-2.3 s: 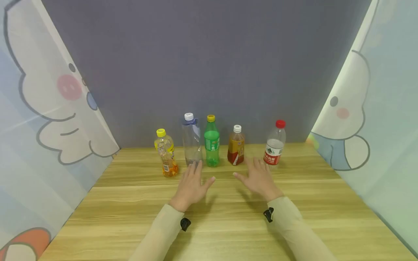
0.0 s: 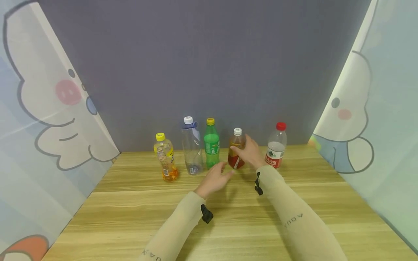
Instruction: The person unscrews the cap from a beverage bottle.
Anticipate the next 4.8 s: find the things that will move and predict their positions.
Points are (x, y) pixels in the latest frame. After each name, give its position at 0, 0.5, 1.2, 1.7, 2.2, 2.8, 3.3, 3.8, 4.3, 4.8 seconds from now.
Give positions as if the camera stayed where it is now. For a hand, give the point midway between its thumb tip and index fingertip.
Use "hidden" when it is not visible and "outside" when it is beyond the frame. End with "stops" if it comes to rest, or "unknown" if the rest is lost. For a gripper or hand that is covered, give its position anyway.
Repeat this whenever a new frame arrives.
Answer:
iced tea bottle with amber and red label: (236, 151) (238, 152) (240, 159) (238, 164) (234, 166) (227, 169) (222, 172) (221, 171) stops
white bottle cap: (238, 131) (239, 132) (243, 138) (244, 143) (241, 144) (235, 145) (233, 150) (234, 149) (235, 148) (237, 152)
left hand: (231, 168) (231, 169) (232, 165) (235, 162) (236, 161) (231, 167) (226, 171) (224, 171) stops
right hand: (240, 140) (240, 142) (243, 150) (240, 155) (236, 157) (230, 160) (225, 165) (226, 163) (228, 161) (237, 155)

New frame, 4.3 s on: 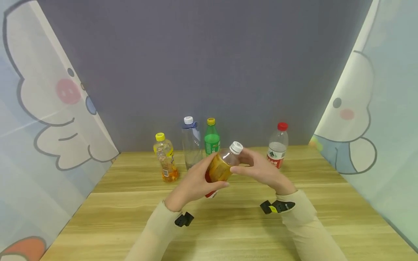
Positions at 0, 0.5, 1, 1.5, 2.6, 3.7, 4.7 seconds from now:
white bottle cap: (236, 148) (238, 152) (239, 157) (239, 162) stops
left hand: (225, 169) (222, 170) (220, 174) (220, 176) (218, 178) stops
right hand: (229, 162) (238, 155) (239, 157) (238, 162) stops

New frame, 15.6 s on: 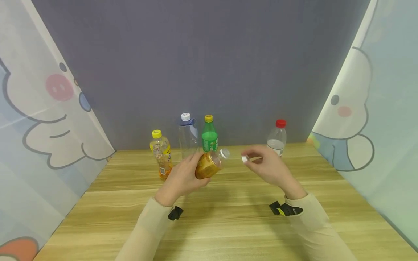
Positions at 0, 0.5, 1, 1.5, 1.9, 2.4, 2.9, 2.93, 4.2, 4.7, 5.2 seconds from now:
iced tea bottle with amber and red label: (208, 166) (210, 167) (212, 167) (209, 165) (213, 163) (224, 158) (233, 159) (233, 159) (237, 154) stops
white bottle cap: (245, 159) (245, 178) (244, 195) (246, 203) (246, 206) (245, 209) stops
left hand: (207, 168) (210, 169) (212, 170) (210, 166) (214, 164) (224, 158) (235, 159) (235, 159) (238, 155) stops
right hand: (244, 161) (244, 181) (244, 200) (246, 210) (247, 215) (245, 218) (245, 213) (245, 211) (272, 155) (281, 134) (284, 128)

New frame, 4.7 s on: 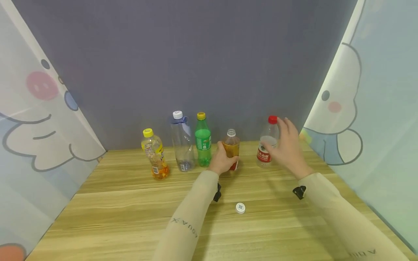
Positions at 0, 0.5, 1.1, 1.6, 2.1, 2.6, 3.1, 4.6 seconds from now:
water bottle with red cap: (268, 141) (268, 141) (268, 141) (269, 141) (269, 141) (269, 142) (267, 144) (247, 156)
left hand: (232, 151) (231, 149) (230, 148) (232, 149) (232, 150) (231, 155) (228, 166) (233, 161)
right hand: (274, 130) (276, 125) (272, 130) (272, 131) (272, 132) (273, 132) (271, 134) (248, 148)

